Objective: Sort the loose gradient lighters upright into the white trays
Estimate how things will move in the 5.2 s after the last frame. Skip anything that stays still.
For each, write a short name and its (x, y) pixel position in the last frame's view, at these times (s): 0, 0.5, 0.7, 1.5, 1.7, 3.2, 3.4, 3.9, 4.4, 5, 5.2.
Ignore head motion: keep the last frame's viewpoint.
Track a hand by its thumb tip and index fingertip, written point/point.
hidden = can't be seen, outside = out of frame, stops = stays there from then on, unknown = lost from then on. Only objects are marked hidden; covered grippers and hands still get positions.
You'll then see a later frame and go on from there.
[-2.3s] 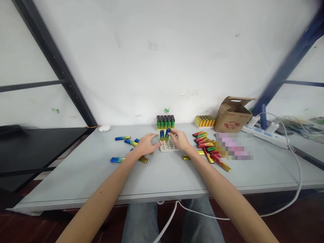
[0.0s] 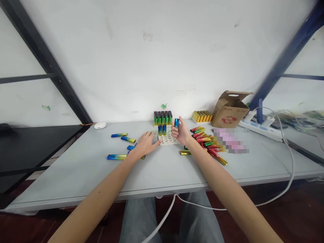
blue-yellow gradient lighter: (177, 124) (177, 126) (176, 127) (176, 126) (175, 127) (165, 128) stops
blue-yellow gradient lighter: (119, 135) (119, 135) (119, 135) (119, 135) (119, 135) (127, 133) (149, 135) (151, 136) (148, 134) (159, 131) (160, 134)
left hand: (161, 140)/(157, 135) (160, 143)/(157, 132) (160, 144)/(158, 137) (155, 138)/(154, 135) (155, 138)/(154, 135) (142, 135)/(139, 132) (151, 136)/(153, 132) (151, 139)/(148, 131) (148, 138)/(151, 128) (158, 135)/(153, 119) (159, 137)/(156, 122)
right hand: (177, 115)/(174, 124) (177, 118)/(176, 127) (176, 119)/(175, 128) (177, 117)/(172, 123) (174, 119)/(172, 123) (166, 134)/(165, 131) (165, 135)/(165, 131) (164, 136)/(165, 132) (164, 135)/(166, 130) (161, 132)/(159, 126) (158, 134)/(157, 132)

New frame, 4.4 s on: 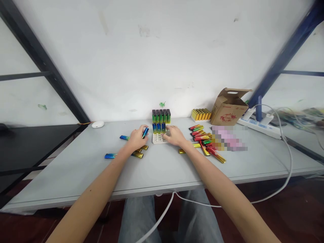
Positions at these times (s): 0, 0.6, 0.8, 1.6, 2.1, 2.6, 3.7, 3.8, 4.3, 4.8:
blue-yellow gradient lighter: (145, 132) (154, 130) (155, 133) (174, 125) (173, 124) (175, 124) (172, 126) (172, 126) (167, 126) (168, 126)
left hand: (146, 137)/(149, 127) (156, 134)/(150, 117) (157, 136)/(154, 120) (159, 143)/(156, 131) (159, 143)/(155, 131) (157, 140)/(153, 129) (157, 140)/(155, 130) (156, 140)/(154, 129) (156, 141)/(155, 130) (135, 122)/(140, 126)
right hand: (162, 134)/(164, 128) (158, 130)/(157, 124) (156, 133)/(155, 130) (172, 118)/(171, 117) (175, 115)/(170, 122) (175, 116)/(174, 124) (171, 119)/(171, 124) (171, 119)/(171, 123) (168, 124)/(167, 122) (169, 126)/(167, 123)

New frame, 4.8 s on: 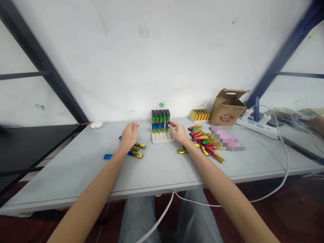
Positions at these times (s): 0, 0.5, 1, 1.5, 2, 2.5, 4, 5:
blue-yellow gradient lighter: (120, 138) (131, 136) (138, 136) (143, 127) (155, 132) (176, 124) stops
left hand: (135, 122)/(140, 126) (148, 133)/(147, 128) (142, 140)/(139, 131) (149, 134)/(141, 117) (161, 143)/(156, 121) (152, 134)/(149, 126) (150, 134)/(148, 129) (151, 133)/(151, 133)
right hand: (168, 126)/(167, 123) (168, 129)/(166, 122) (168, 130)/(167, 124) (172, 123)/(172, 114) (154, 134)/(159, 137) (175, 116)/(175, 121) (174, 120)/(172, 126) (175, 119)/(172, 119)

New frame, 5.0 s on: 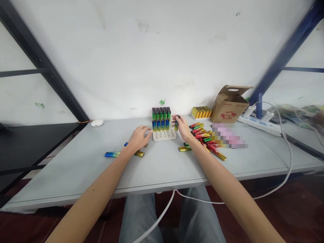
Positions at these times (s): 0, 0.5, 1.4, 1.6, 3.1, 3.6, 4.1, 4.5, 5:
blue-yellow gradient lighter: (146, 145) (145, 145) (144, 144) (144, 138) (164, 128) (173, 126) (173, 125) (171, 125) (170, 125)
left hand: (151, 131)/(152, 131) (152, 134)/(152, 133) (148, 146)/(148, 141) (151, 140)/(148, 139) (160, 141)/(153, 116) (156, 139)/(151, 123) (157, 141)/(155, 127) (158, 140)/(155, 129) (157, 140)/(156, 132)
right hand: (175, 117)/(172, 117) (172, 119)/(171, 117) (172, 125)/(170, 116) (171, 126)/(170, 115) (159, 126)/(158, 130) (170, 122)/(170, 120) (174, 119)/(172, 123) (172, 120)/(170, 124) (171, 116)/(168, 121)

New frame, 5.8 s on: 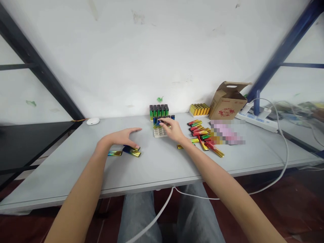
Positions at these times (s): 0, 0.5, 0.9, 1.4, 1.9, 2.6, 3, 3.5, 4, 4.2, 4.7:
blue-yellow gradient lighter: (134, 147) (139, 134) (145, 136) (146, 134) (146, 133) (151, 128) (153, 129) (165, 123) (174, 119) (171, 123) (172, 123)
left hand: (138, 146)/(142, 130) (147, 134)/(145, 135) (151, 138)/(150, 137) (151, 136)/(152, 134) (147, 135)/(146, 133) (152, 130)/(151, 127) (153, 130)/(151, 128) (148, 125)/(150, 122) (145, 125)/(150, 128) stops
right hand: (161, 123)/(157, 120) (161, 123)/(157, 120) (159, 124)/(154, 119) (159, 124)/(154, 121) (161, 125)/(157, 117) (155, 132)/(154, 129) (156, 134)/(155, 131) (160, 123)/(159, 123) (176, 113)/(174, 120) (172, 112)/(171, 121) (175, 113)/(174, 121)

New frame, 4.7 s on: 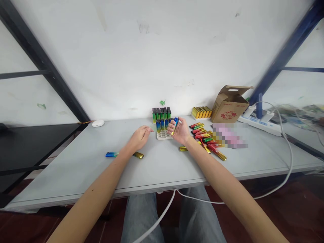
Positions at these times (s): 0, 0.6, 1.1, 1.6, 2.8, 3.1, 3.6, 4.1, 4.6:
blue-yellow gradient lighter: (175, 126) (177, 123) (170, 127) (169, 122) (165, 126) (164, 126) (163, 126) (163, 126) hidden
blue-yellow gradient lighter: (138, 155) (138, 155) (138, 155) (138, 155) (138, 155) (138, 155) (133, 153) (151, 144) (159, 126)
left hand: (150, 128)/(154, 132) (155, 134)/(155, 129) (158, 139)/(160, 136) (160, 140)/(161, 136) (160, 139)/(163, 137) (151, 127)/(157, 132) (136, 127)/(141, 125) (138, 127)/(137, 126) (144, 125)/(145, 126)
right hand: (177, 116)/(177, 124) (178, 117)/(177, 123) (169, 119)/(166, 122) (167, 121)/(167, 119) (167, 126)/(163, 122) (166, 128)/(163, 120) (146, 159)/(134, 158) (151, 148)/(149, 143) (160, 127)/(160, 122)

